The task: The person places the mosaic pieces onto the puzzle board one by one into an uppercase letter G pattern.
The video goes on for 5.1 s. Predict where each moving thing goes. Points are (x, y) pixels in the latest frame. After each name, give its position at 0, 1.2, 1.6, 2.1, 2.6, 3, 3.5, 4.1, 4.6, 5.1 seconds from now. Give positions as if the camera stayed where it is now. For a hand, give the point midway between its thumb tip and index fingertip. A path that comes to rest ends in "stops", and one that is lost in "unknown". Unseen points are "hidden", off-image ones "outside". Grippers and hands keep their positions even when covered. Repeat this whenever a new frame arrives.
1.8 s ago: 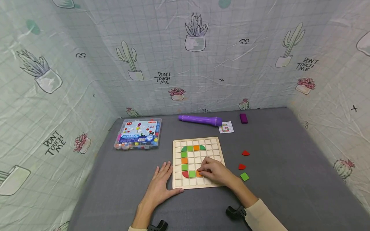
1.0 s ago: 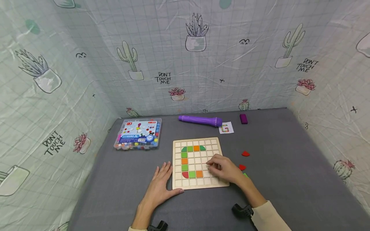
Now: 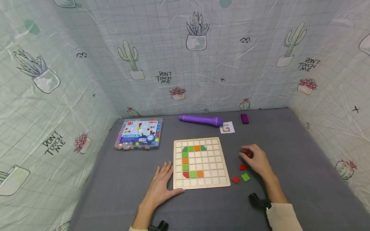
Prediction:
red quarter-circle tile: (247, 153) (244, 151) (234, 152) (218, 161) (208, 170) (207, 173) stops
right hand: (240, 153) (240, 152) (232, 153) (216, 162) (207, 170) (205, 173) (205, 173) (212, 167) (224, 168) (236, 172)

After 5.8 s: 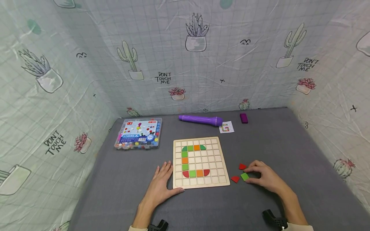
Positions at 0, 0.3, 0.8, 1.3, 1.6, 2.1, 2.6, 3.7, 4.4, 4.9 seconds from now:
green square tile: (245, 176) (246, 175) (240, 171) (224, 165) (215, 164) (205, 164) stops
right hand: (244, 179) (246, 178) (241, 172) (224, 166) (215, 164) (205, 164) (205, 166) (219, 163) (237, 165) (241, 168)

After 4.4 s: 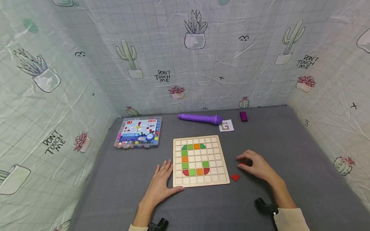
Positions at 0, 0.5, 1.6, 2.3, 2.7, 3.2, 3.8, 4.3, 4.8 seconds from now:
red quarter-circle tile: (242, 165) (242, 164) (240, 161) (231, 154) (221, 155) (214, 152) (204, 156) stops
right hand: (237, 163) (241, 166) (238, 162) (229, 154) (221, 157) (211, 153) (203, 157) stops

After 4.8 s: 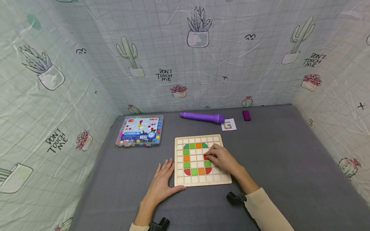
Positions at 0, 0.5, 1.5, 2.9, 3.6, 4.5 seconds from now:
red quarter-circle tile: (237, 177) (237, 177) (237, 177) (238, 166) (223, 156) (202, 155)
right hand: (204, 157) (211, 154) (232, 170) (235, 167) (222, 157) (201, 154)

